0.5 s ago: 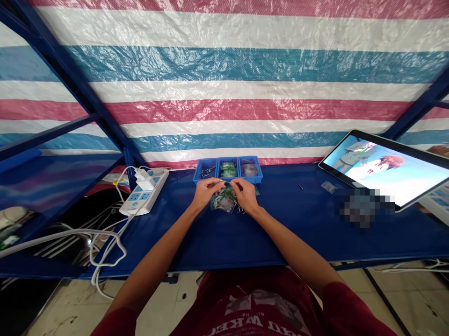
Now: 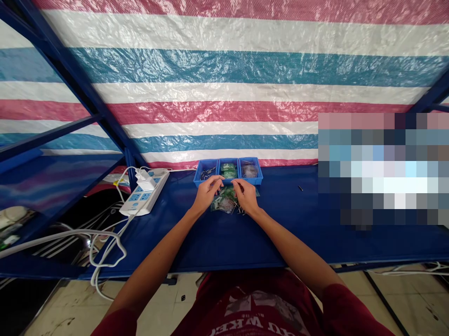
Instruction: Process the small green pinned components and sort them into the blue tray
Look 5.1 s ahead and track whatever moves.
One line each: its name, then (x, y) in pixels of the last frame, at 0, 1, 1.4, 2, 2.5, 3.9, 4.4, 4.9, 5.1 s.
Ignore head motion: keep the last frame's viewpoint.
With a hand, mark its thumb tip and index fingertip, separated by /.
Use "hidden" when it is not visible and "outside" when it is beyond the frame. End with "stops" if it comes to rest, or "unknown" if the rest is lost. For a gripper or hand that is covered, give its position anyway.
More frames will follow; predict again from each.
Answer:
small pinned component: (227, 182) (227, 184) (226, 184) (227, 183) (223, 187) (227, 186) (218, 174) hidden hidden
left hand: (222, 181)/(225, 180) (223, 183)/(222, 185) (223, 183)/(223, 185) (224, 184)/(227, 184) (222, 182)/(222, 179) (225, 187)/(228, 181) (217, 174)/(219, 171) (228, 195)/(223, 194) (228, 213)/(228, 202)
right hand: (234, 182)/(229, 184) (231, 183)/(229, 186) (230, 185)/(228, 187) (234, 182)/(229, 184) (227, 189)/(225, 190) (230, 188)/(228, 189) (234, 184)/(230, 184) stops

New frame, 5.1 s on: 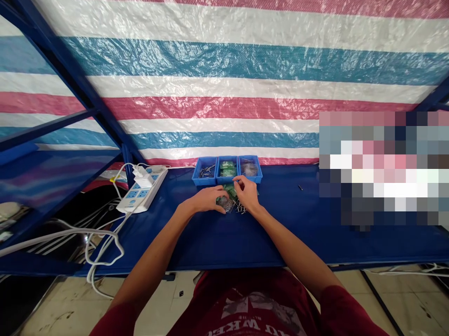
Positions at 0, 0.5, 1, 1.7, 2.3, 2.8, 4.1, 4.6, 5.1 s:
small clear plastic bag: (223, 201) (223, 199) (225, 193) (224, 181) (226, 184) stops
left hand: (226, 211)/(227, 200) (226, 203)/(227, 203) (224, 190)/(224, 193) (220, 179)/(219, 179) (225, 183)/(223, 183) (225, 183)/(223, 174) (225, 185)/(225, 186) (223, 182)/(221, 181) (223, 181)/(224, 178)

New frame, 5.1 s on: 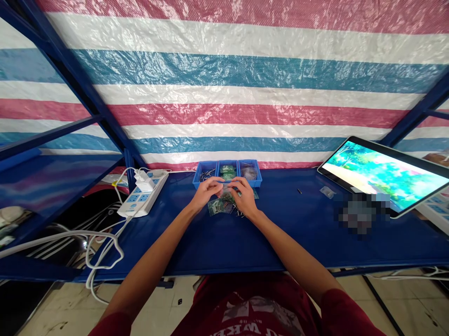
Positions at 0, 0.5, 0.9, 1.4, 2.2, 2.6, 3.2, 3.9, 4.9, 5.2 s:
small clear plastic bag: (225, 189) (226, 191) (227, 191) (224, 189) (248, 193) (249, 192) (249, 192) hidden hidden hidden
left hand: (223, 185)/(225, 182) (223, 186)/(224, 189) (224, 188)/(223, 188) (216, 180)/(218, 180) (227, 201)/(229, 195) (218, 212)/(222, 198) (225, 206)/(226, 188) (223, 187)/(224, 183) stops
right hand: (230, 188)/(226, 186) (231, 186)/(228, 188) (230, 188)/(228, 191) (231, 185)/(231, 188) (244, 201)/(246, 197) (254, 215)/(256, 209) (250, 202)/(250, 201) (232, 184)/(228, 183) (227, 183)/(226, 183) (230, 184)/(228, 186)

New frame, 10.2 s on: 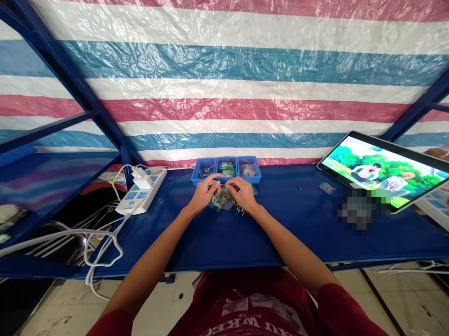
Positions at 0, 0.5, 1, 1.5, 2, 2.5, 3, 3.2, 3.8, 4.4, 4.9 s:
small pinned component: hidden hidden hidden hidden hidden hidden hidden hidden (227, 208) (226, 195) (225, 186)
left hand: (221, 183)/(225, 177) (221, 182)/(220, 188) (220, 181)/(220, 181) (222, 183)/(225, 181) (222, 182)/(223, 178) (218, 180)/(218, 185) (212, 175)/(213, 171) (219, 184)/(221, 182) (220, 186)/(222, 187) stops
right hand: (226, 184)/(224, 187) (228, 183)/(225, 185) (227, 184)/(224, 188) (229, 183)/(226, 184) (225, 188)/(224, 189) (228, 184)/(226, 186) (235, 184)/(233, 186) (235, 200)/(237, 199) (232, 210)/(228, 212) (229, 197)/(226, 198) (229, 186)/(229, 188)

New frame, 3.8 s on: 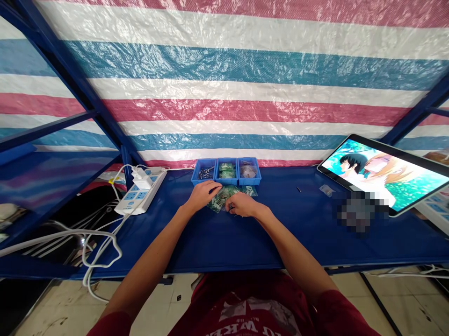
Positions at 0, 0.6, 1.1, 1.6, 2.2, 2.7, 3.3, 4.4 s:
small pinned component: (227, 209) (226, 197) (225, 187) (225, 186) (224, 185) (227, 184) (228, 183) (222, 186)
right hand: (232, 212)/(228, 213) (229, 199)/(226, 199) (229, 188)/(229, 189) (228, 185)/(230, 187) (229, 185)/(228, 188) (231, 182)/(231, 190) (233, 181)/(229, 186) (227, 186)/(226, 188)

